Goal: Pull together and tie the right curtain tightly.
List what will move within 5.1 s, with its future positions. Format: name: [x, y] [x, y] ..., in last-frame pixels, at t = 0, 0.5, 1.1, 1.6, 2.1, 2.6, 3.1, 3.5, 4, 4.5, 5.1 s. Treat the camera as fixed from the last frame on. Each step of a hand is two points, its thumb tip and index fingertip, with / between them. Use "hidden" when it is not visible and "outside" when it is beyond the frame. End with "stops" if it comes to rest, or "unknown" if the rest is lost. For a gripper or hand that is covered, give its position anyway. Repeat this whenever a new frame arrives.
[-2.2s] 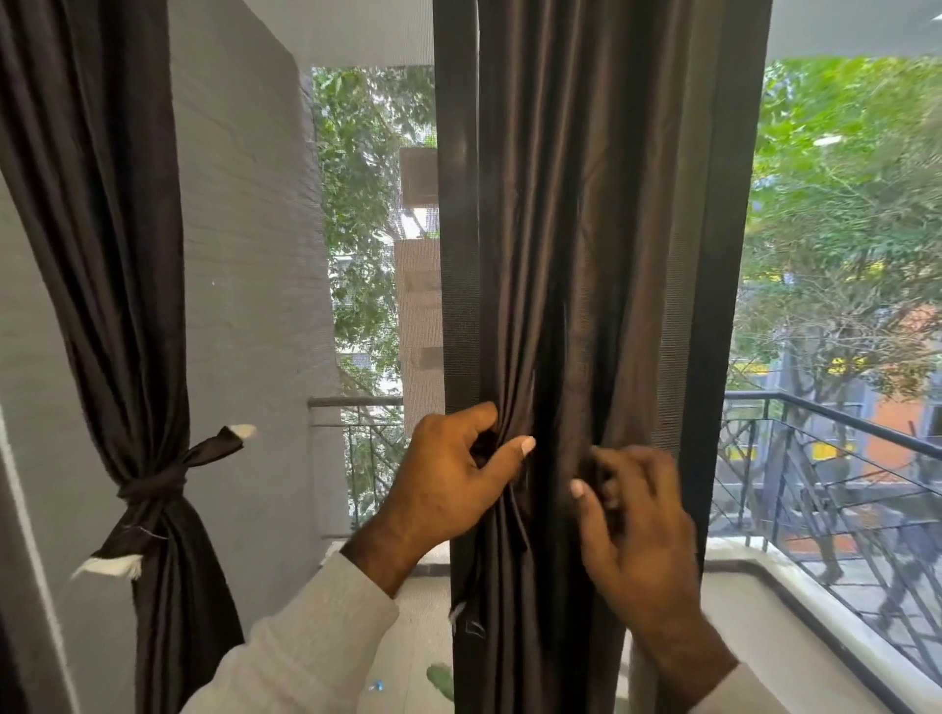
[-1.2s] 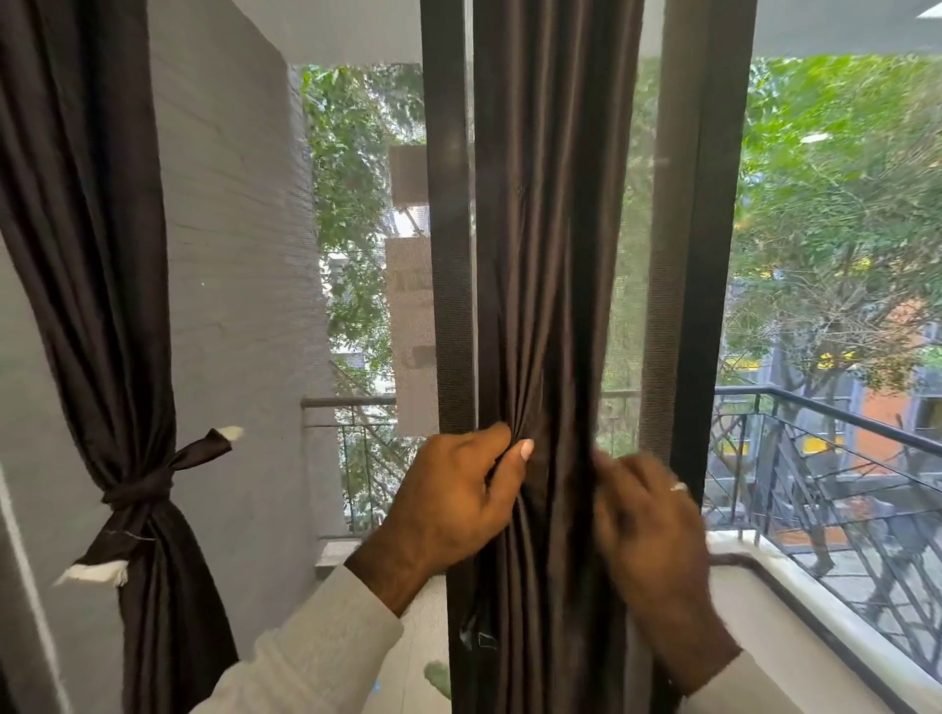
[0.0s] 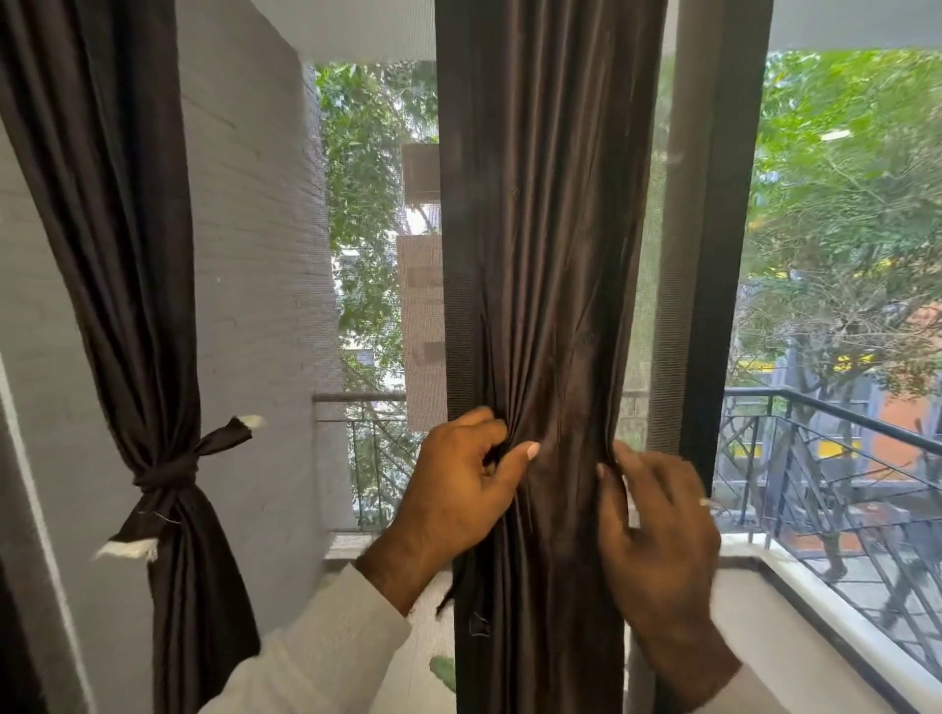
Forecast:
dark brown curtain: [556, 368] [552, 379] [552, 386] [541, 379] [510, 381] [507, 381] [510, 388] [538, 392] [522, 391] [512, 384] [524, 390]
left hand: [531, 437]/[493, 468] [539, 451]/[504, 453] [547, 468]/[527, 460] [500, 433]/[472, 443] [528, 458]/[502, 461] [495, 461]/[505, 422] [494, 464]/[491, 431] [533, 449]/[520, 457] [531, 446]/[516, 442] [521, 448]/[516, 416] [516, 425]/[507, 444]
right hand: [615, 473]/[621, 448] [583, 507]/[582, 479] [556, 550]/[532, 500] [596, 454]/[606, 445] [529, 512]/[513, 482] [582, 459]/[575, 433] [571, 480]/[574, 463] [583, 516]/[575, 478] [559, 535]/[542, 495] [569, 473]/[550, 464] [571, 503]/[562, 483]

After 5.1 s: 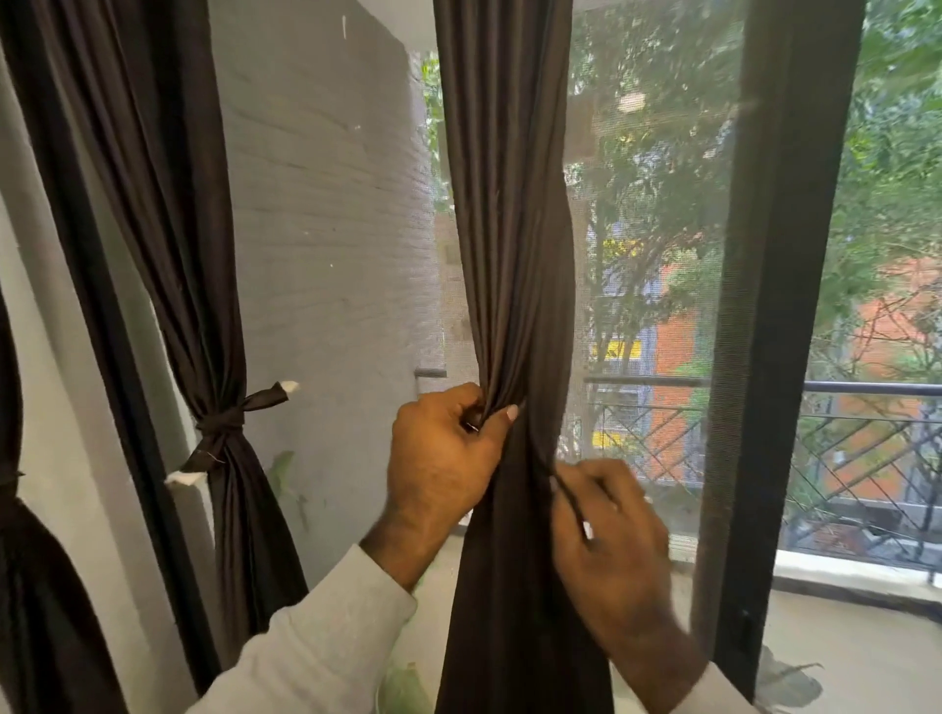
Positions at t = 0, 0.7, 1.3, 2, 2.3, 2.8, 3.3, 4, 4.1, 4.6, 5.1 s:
dark brown curtain: [523, 368] [524, 372] [530, 372] [534, 391] [568, 395] [562, 398] [545, 402] [566, 429] [563, 426] [544, 420] [545, 405]
left hand: [509, 402]/[498, 421] [531, 418]/[510, 418] [536, 414]/[518, 438] [546, 465]/[523, 448] [563, 471]/[547, 474] [547, 503]/[539, 515] [522, 513]/[502, 509] [537, 550]/[555, 533] [544, 555]/[559, 542] [557, 531]/[577, 511] [575, 485]/[584, 475]
right hand: [564, 488]/[559, 466] [580, 441]/[578, 415] [543, 489]/[535, 457] [556, 533]/[566, 518] [548, 525]/[578, 515] [567, 524]/[590, 498] [591, 549]/[587, 555] [584, 567]/[579, 550] [586, 568]/[580, 555] [576, 589]/[584, 561] [608, 525]/[616, 514]

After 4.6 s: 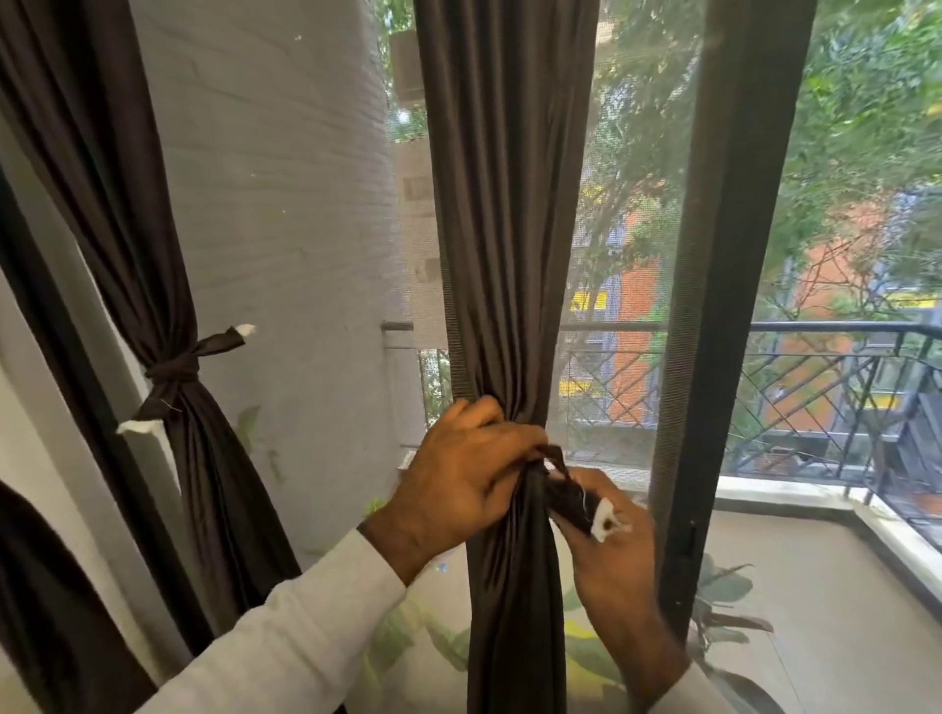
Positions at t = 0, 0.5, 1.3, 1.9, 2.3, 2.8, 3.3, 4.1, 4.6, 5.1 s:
dark brown curtain: [509, 353] [510, 336] [521, 331] [532, 332] [526, 327] [513, 333] [479, 349] [442, 366] [451, 386] [506, 365]
left hand: [522, 455]/[541, 436] [539, 412]/[548, 403] [541, 427]/[534, 364] [539, 422]/[532, 411] [529, 394]/[531, 375] [502, 404]/[506, 393] [476, 432]/[467, 433] [404, 471]/[413, 467] [428, 497]/[433, 496] [606, 532]/[588, 533]
right hand: [541, 508]/[549, 482] [570, 445]/[578, 435] [570, 406]/[572, 417] [559, 369]/[559, 390] [545, 354]/[551, 375] [542, 373]/[542, 391] [539, 385]/[535, 397] [527, 377]/[526, 388] [530, 386]/[532, 402] [695, 448]/[697, 475]

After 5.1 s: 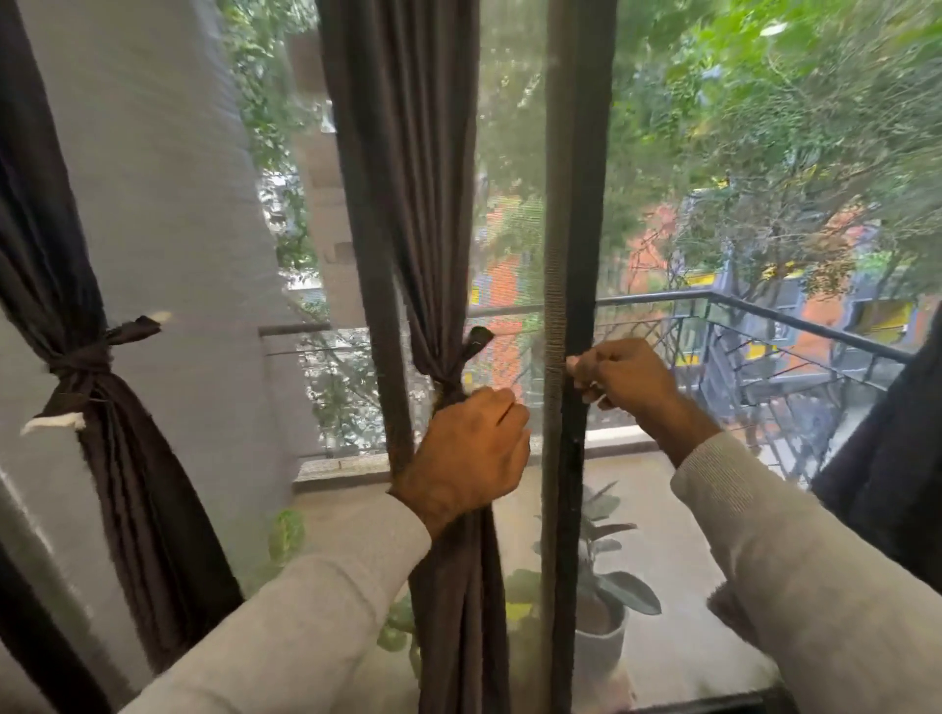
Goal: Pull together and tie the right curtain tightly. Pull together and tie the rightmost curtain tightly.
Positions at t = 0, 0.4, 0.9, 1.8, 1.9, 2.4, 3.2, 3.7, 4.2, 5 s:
dark brown curtain: [890, 456] [890, 456] [890, 456] outside outside outside outside outside outside outside
left hand: [525, 427]/[513, 431] [777, 342]/[758, 336] outside outside outside outside outside outside outside outside
right hand: [574, 363]/[578, 381] [850, 348]/[871, 371] outside outside outside outside outside outside outside outside

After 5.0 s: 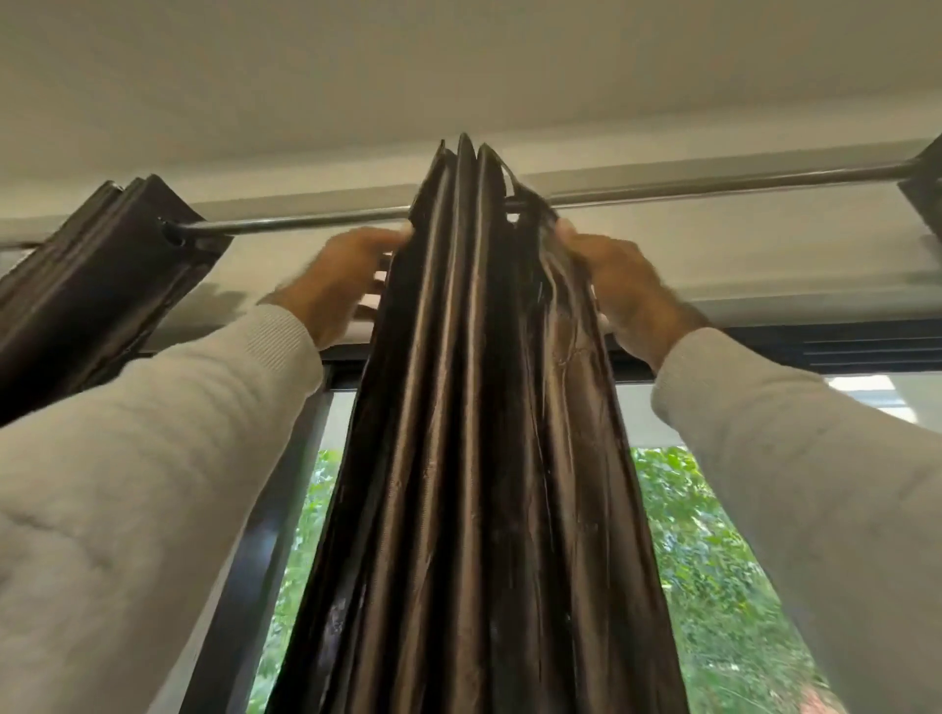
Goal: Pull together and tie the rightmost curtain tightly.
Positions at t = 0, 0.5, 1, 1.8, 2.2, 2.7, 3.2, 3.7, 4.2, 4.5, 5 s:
dark brown curtain: [486, 442] [473, 445] [481, 438] [484, 620] outside outside outside outside outside outside outside
left hand: [416, 238]/[422, 260] [353, 165]/[379, 214] [341, 169]/[393, 223] [342, 562]/[320, 509] outside/[282, 709] outside unknown
right hand: [551, 230]/[542, 273] [580, 185]/[569, 214] [590, 178]/[542, 231] [469, 494]/[502, 423] outside outside unknown

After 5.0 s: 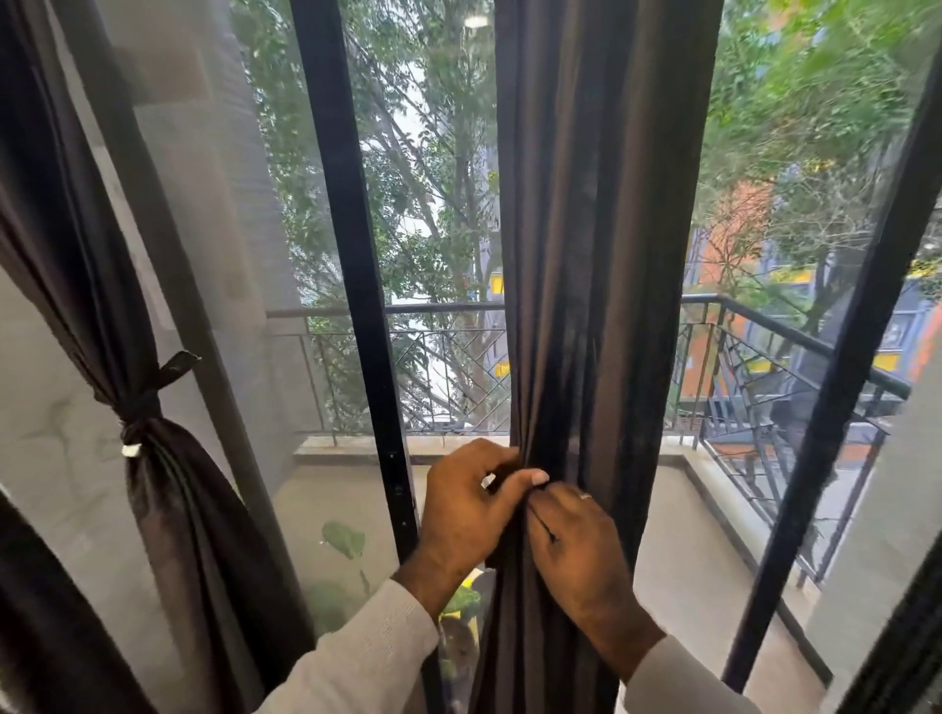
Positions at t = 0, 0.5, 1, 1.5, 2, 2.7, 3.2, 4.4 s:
dark brown curtain: [592, 361] [582, 357] [595, 355] [582, 353] [556, 342] [544, 351] [546, 354] [549, 361]
left hand: [535, 463]/[526, 463] [522, 454]/[519, 456] [537, 453]/[537, 458] [524, 438]/[522, 452] [539, 442]/[541, 446] [521, 443]/[511, 450] [508, 446]/[520, 438] [516, 446]/[496, 465]
right hand: [529, 508]/[520, 500] [568, 487]/[564, 493] [550, 511]/[546, 489] [613, 479]/[607, 460] [530, 480]/[543, 457] [567, 452]/[576, 421] [573, 445]/[580, 444] [586, 455]/[588, 453]

